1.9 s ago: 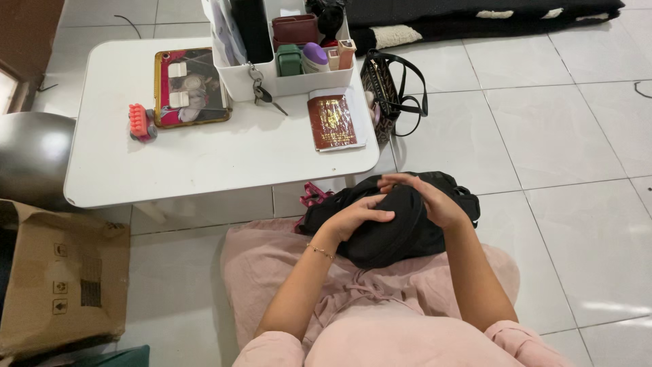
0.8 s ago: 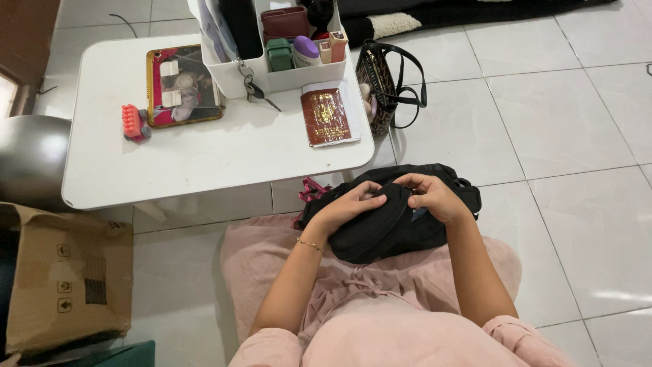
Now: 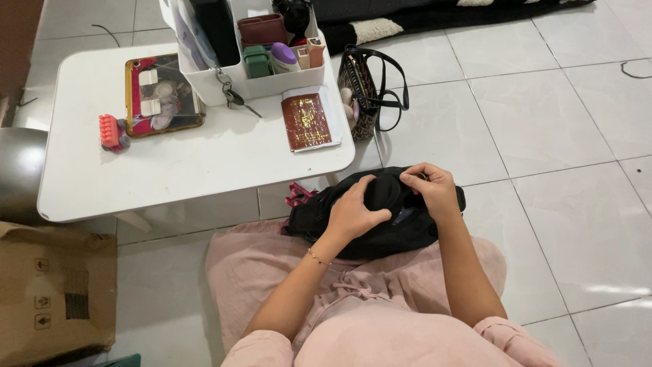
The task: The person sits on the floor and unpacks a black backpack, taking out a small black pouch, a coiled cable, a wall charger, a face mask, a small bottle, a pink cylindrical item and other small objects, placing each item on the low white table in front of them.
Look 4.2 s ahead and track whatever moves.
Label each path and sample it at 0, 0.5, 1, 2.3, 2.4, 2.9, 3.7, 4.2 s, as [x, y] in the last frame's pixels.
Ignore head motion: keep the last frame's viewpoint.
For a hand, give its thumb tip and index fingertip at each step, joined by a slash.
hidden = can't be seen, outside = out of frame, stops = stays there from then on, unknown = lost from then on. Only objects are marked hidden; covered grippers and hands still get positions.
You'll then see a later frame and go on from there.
black oval zippered case: [382, 197] [376, 203] [376, 204] [370, 210] [370, 209] [383, 197] [381, 205] [386, 200]
left hand: [387, 215]/[372, 176] [374, 222]/[379, 181] [370, 223]/[378, 184] [360, 234]/[382, 191] [362, 231]/[379, 188] [372, 217]/[369, 188] [380, 187]/[384, 179] [380, 193]/[385, 180]
right hand: [404, 176]/[406, 176] [416, 183]/[400, 178] [404, 202]/[397, 191] [390, 203]/[391, 204] [391, 195]/[391, 199] [408, 173]/[409, 175] [403, 181]/[407, 180] [413, 177]/[416, 179]

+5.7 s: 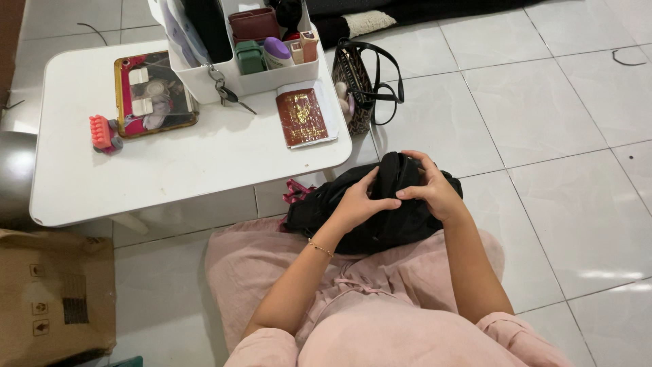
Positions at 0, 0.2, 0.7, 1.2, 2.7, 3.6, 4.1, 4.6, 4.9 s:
black oval zippered case: [397, 180] [395, 185] [388, 191] [394, 192] [402, 187] [387, 171] [387, 171] [390, 182] [381, 179]
left hand: [396, 205]/[377, 169] [400, 207]/[375, 168] [396, 199]/[375, 161] [405, 200]/[393, 165] [400, 182]/[402, 172] [380, 154]/[392, 163] [382, 159]/[385, 164] [391, 174]/[392, 171] [359, 157]/[389, 158]
right hand: [402, 195]/[402, 153] [400, 179]/[398, 153] [394, 184]/[391, 157] [399, 188]/[392, 161] [424, 158]/[416, 146] [388, 207]/[388, 189] [393, 200]/[397, 194] [413, 186]/[415, 184] [408, 190]/[411, 189]

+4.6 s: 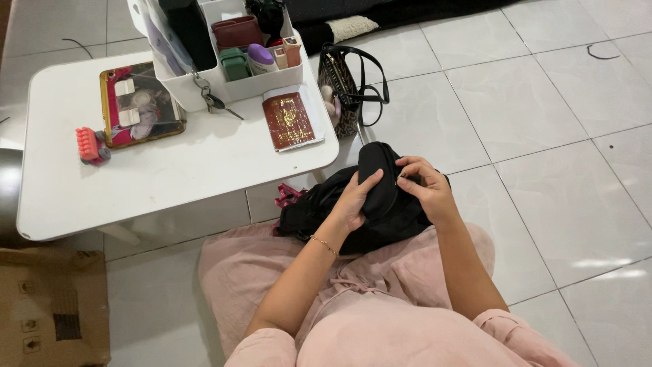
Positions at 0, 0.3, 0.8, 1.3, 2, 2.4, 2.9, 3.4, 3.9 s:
left hand: [378, 171]/[380, 168] [346, 156]/[375, 156] [351, 162]/[379, 166] [357, 171]/[388, 172] [372, 170]/[375, 164] [359, 164]/[369, 160] [391, 187]/[380, 164] [389, 204]/[376, 161] [397, 199]/[371, 156]
right hand: [400, 182]/[402, 179] [395, 185]/[398, 184] [396, 187]/[396, 185] [404, 177]/[404, 177] [392, 196]/[394, 193] [381, 215]/[380, 209] [393, 187]/[395, 153] [394, 196]/[397, 153] [390, 180]/[392, 150]

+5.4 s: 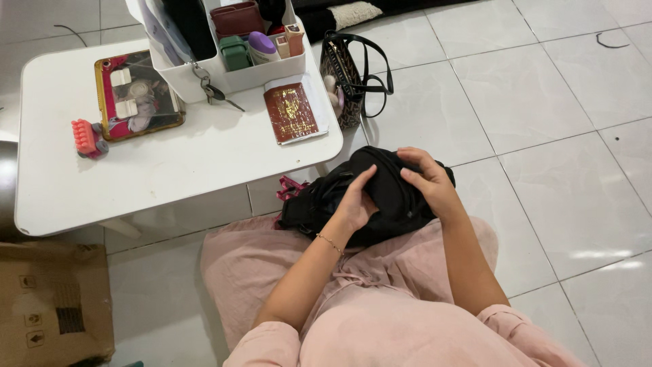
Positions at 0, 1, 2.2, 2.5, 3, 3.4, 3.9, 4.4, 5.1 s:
black oval zippered case: [387, 186] [369, 177] [373, 181] [388, 190] [390, 204] [381, 207] [373, 209] [372, 197] [370, 197]
left hand: [372, 167]/[387, 171] [370, 170]/[382, 172] [379, 194]/[373, 171] [393, 218]/[380, 173] [394, 191]/[390, 183] [377, 184]/[390, 184] [367, 174]/[391, 185] [353, 164]/[380, 171] [350, 160]/[376, 169]
right hand: [402, 172]/[398, 155] [389, 194]/[388, 189] [399, 186]/[404, 185] [400, 170]/[403, 164] [403, 172]/[401, 173] [398, 174]/[395, 178] [393, 175]/[392, 173] [398, 202]/[391, 182] [394, 201]/[398, 199]

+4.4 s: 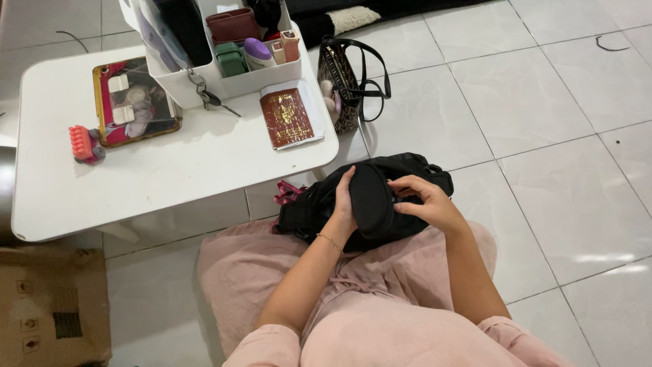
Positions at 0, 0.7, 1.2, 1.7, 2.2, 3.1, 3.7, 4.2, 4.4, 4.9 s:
black oval zippered case: [371, 201] [369, 201] [372, 206] [371, 216] [368, 232] [411, 174] [296, 168] outside [178, 4] [182, 19]
left hand: [352, 167]/[379, 175] [349, 164]/[375, 173] [359, 171]/[378, 173] [374, 190]/[379, 175] [383, 221]/[394, 196] [390, 182]/[368, 137] [311, 180]/[296, 141] [249, 118]/[243, 110] [251, 125]/[248, 116] [250, 127]/[249, 119]
right hand: [397, 207]/[390, 186] [393, 206]/[397, 203] [403, 194]/[401, 194] [404, 184]/[402, 182] [391, 183]/[391, 181] [402, 194]/[413, 157] [306, 153]/[301, 109] outside outside [183, 3]/outside

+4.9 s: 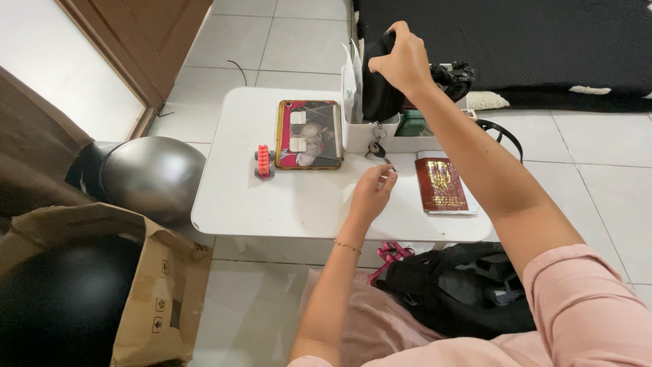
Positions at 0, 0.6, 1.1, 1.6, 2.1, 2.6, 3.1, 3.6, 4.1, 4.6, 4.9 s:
black oval zippered case: [381, 80] [384, 93] [395, 103] stops
coiled dark green cable: hidden hidden hidden hidden hidden hidden [501, 255] [479, 241] hidden hidden hidden
left hand: [395, 175]/[392, 166] [392, 174]/[390, 166] [386, 173]/[385, 165] [458, 218]/[458, 211] [461, 301]/[460, 294] [465, 293]/[463, 280] [478, 262]/[470, 246] [473, 244]/[472, 239] [468, 251]/[472, 243] [508, 257]/[496, 238] [494, 251]/[493, 245]
right hand: [373, 63]/[390, 33] [367, 93]/[400, 63] [429, 111]/[427, 97] [528, 241]/[516, 236] [473, 268]/[477, 261] [476, 266]/[477, 258] [511, 258]/[505, 254] [490, 259]/[495, 252] [483, 270]/[488, 266] [522, 275]/[506, 258] [522, 274]/[507, 257]

